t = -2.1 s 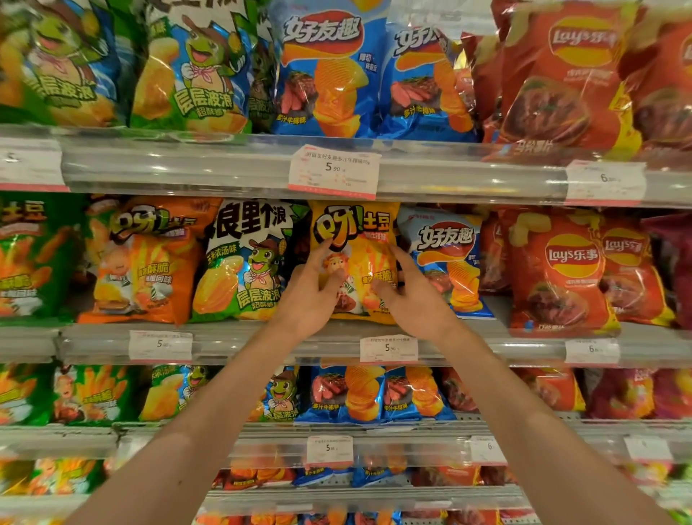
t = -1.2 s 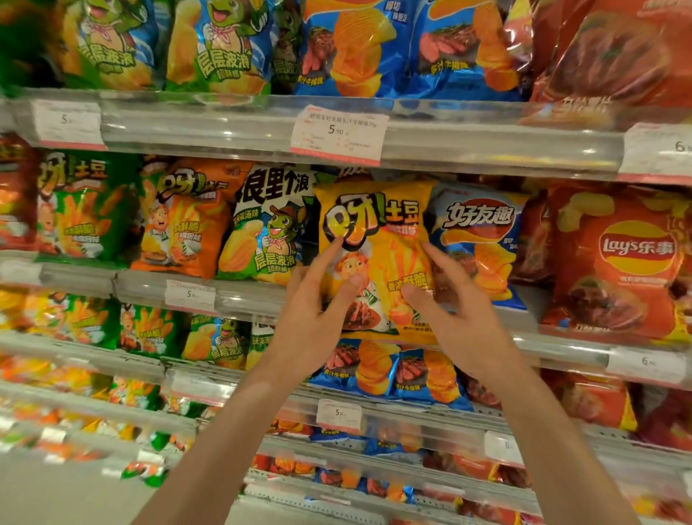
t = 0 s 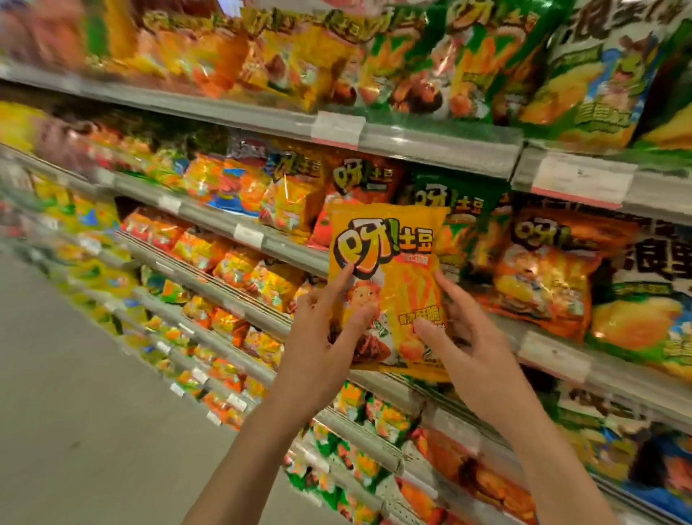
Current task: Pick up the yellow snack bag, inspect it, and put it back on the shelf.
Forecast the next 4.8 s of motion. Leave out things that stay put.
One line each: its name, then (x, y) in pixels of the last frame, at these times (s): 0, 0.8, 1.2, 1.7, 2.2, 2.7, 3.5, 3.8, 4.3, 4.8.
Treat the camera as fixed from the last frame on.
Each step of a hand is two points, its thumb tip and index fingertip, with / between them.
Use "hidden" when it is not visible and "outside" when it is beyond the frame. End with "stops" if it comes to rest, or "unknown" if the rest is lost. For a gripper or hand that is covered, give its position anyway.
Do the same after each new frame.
yellow potato stick snack bag: (389, 288) (240, 188) (238, 181) (246, 184) (249, 184) (236, 174) (244, 170) stops
blue ridged chip bag: hidden (209, 144) (209, 144) (233, 170) (222, 166) (161, 154) (169, 163) (172, 175) (190, 214) (266, 263)
left hand: (372, 306)/(355, 257) (217, 193)/(212, 168) (214, 186)/(221, 162) (233, 177)/(230, 172) (219, 157)/(219, 144) (153, 149)/(156, 140) (163, 162)/(169, 150) (159, 170)/(175, 164) (189, 211)/(209, 219) (256, 274)/(269, 266)
right hand: (419, 319)/(436, 266) (246, 198)/(263, 170) (235, 198)/(251, 169) (238, 202)/(258, 176) (242, 198)/(263, 174) (228, 178)/(251, 161) (198, 170)/(229, 165) (192, 185)/(199, 175) (198, 220)/(217, 218) (276, 279)/(301, 279)

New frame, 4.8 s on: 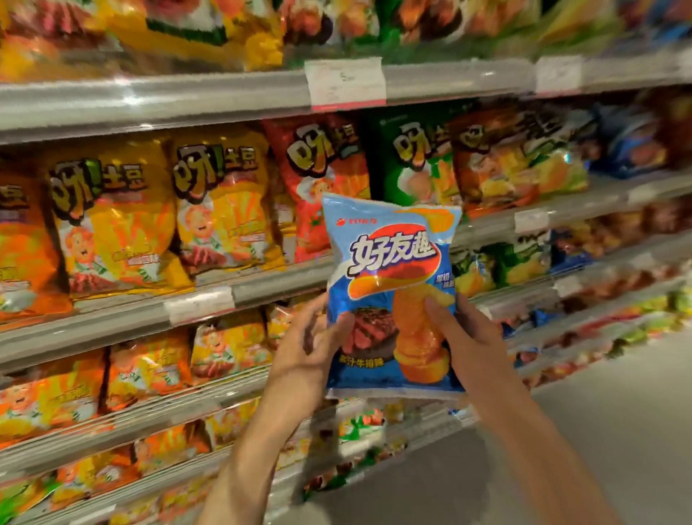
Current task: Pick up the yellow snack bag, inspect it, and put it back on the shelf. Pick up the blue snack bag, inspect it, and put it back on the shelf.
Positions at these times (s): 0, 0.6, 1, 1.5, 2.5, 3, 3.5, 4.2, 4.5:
blue ridged chip bag: (394, 297) outside outside outside (636, 137) (633, 139) (652, 134) stops
left hand: (346, 325)/(350, 303) (657, 237)/(642, 227) outside (654, 157)/(660, 149) (626, 156)/(608, 127) (632, 152)/(617, 124) (636, 161)/(614, 141) (555, 241)/(533, 222) (535, 224)/(522, 202)
right hand: (433, 302)/(423, 286) outside outside outside/(683, 147) (646, 148)/(628, 134) (639, 154)/(639, 125) (661, 143)/(649, 129) (637, 239)/(621, 225) (610, 215)/(595, 200)

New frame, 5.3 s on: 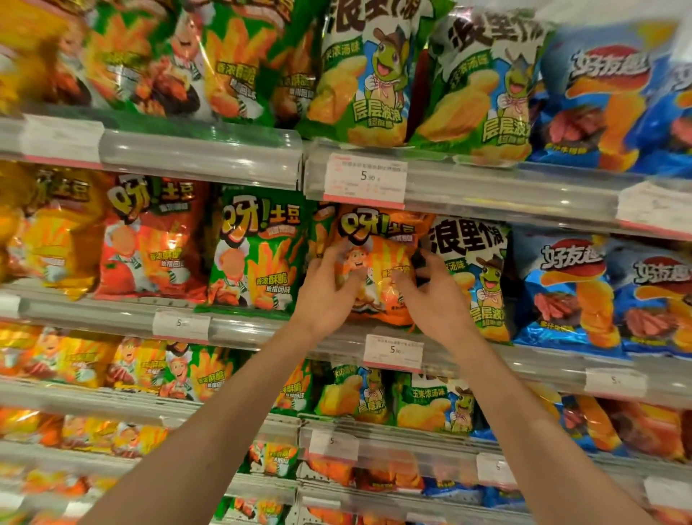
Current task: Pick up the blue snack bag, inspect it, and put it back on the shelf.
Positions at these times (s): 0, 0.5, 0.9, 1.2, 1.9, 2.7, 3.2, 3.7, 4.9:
orange potato stick snack bag: (378, 263) (390, 281) (401, 301) (346, 323) outside outside outside outside outside
left hand: (366, 265)/(352, 237) (373, 285)/(356, 242) (387, 322)/(371, 252) (324, 351)/(300, 274) outside outside outside outside outside
right hand: (394, 268)/(419, 247) (407, 293)/(420, 246) (425, 324)/(444, 263) (367, 352)/(379, 282) outside outside outside outside outside

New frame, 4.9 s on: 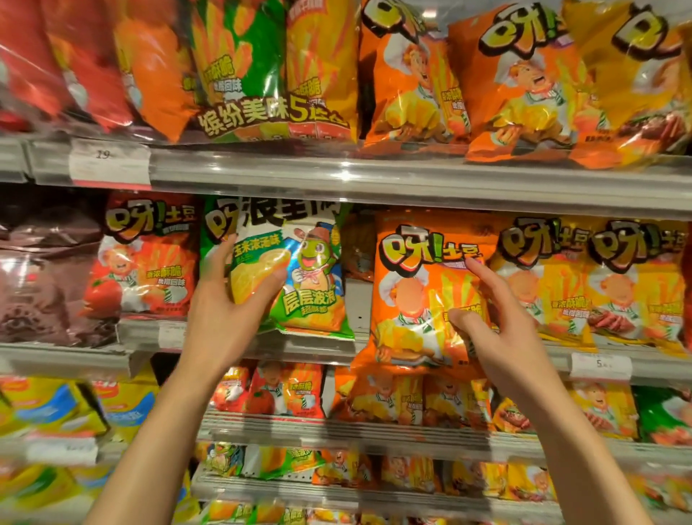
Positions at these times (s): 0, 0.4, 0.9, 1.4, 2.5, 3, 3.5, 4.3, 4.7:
orange potato stick snack bag: (429, 294) (344, 262) (339, 265) (352, 265) stops
green and white corn snack bag: (292, 268) (213, 276) (220, 279) (252, 288) outside outside outside outside outside
left hand: (283, 271)/(239, 232) (198, 290)/(156, 246) (205, 296)/(161, 251) (224, 301)/(193, 263) outside outside outside outside outside
right hand: (453, 308)/(466, 254) (360, 268)/(374, 233) (326, 284)/(351, 249) (283, 292)/(312, 251) outside outside outside outside outside

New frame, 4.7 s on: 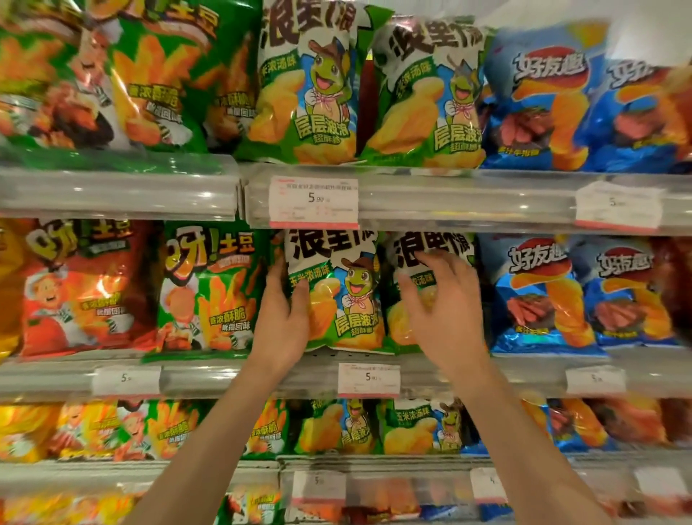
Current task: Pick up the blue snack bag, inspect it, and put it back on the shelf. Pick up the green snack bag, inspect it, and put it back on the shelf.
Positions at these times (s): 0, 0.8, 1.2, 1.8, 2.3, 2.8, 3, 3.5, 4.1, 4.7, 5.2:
red tomato potato stick snack bag: (86, 287) (86, 287) (86, 287) (86, 287) (86, 287) (86, 287) (86, 287) (89, 281) (31, 301) outside outside
left hand: (302, 277)/(282, 252) (357, 297)/(303, 253) (351, 299)/(301, 259) (301, 414)/(292, 374) (95, 489)/(116, 451) outside outside (38, 290)/(30, 245) outside outside outside
right hand: (403, 276)/(419, 254) (417, 308)/(450, 266) (419, 308)/(454, 265) (370, 427)/(392, 376) (173, 522)/(210, 490) (39, 428)/(103, 395) (50, 349)/(91, 318) (74, 300)/(126, 260) unknown

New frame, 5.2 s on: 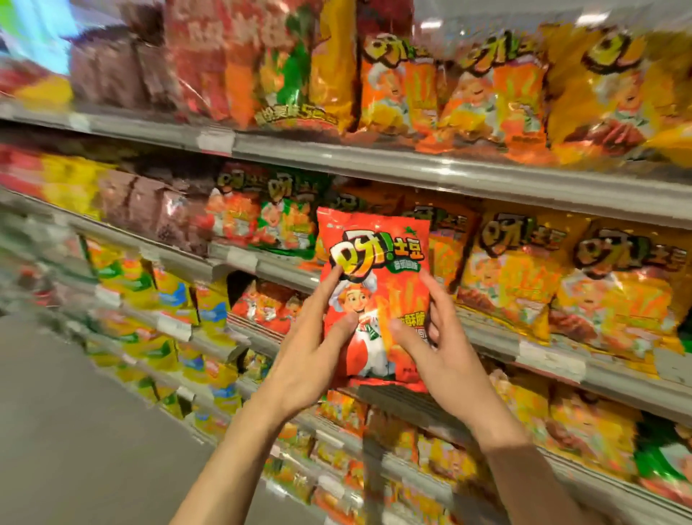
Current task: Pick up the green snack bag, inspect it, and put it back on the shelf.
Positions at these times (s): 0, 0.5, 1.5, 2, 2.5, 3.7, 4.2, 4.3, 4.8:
red tomato potato stick snack bag: (374, 299) (250, 242) (280, 221) (293, 223) (280, 220) (234, 163) stops
green potato stick snack bag: (289, 212) (289, 212) (270, 209) (287, 213) (224, 204) (250, 226) (278, 231) (279, 231) (256, 248)
left hand: (357, 313)/(345, 263) (231, 249)/(224, 216) (256, 208)/(254, 190) (273, 203)/(269, 182) (208, 200)/(204, 173) (210, 212)/(219, 198) (231, 216)/(232, 197) (232, 217)/(230, 197) (218, 232)/(230, 213)
right hand: (392, 323)/(417, 269) (256, 251)/(280, 216) (280, 232)/(308, 205) (293, 236)/(326, 208) (281, 227)/(309, 202) (235, 211)/(278, 198) (253, 215)/(294, 200) (255, 215)/(296, 200) (236, 236)/(273, 221)

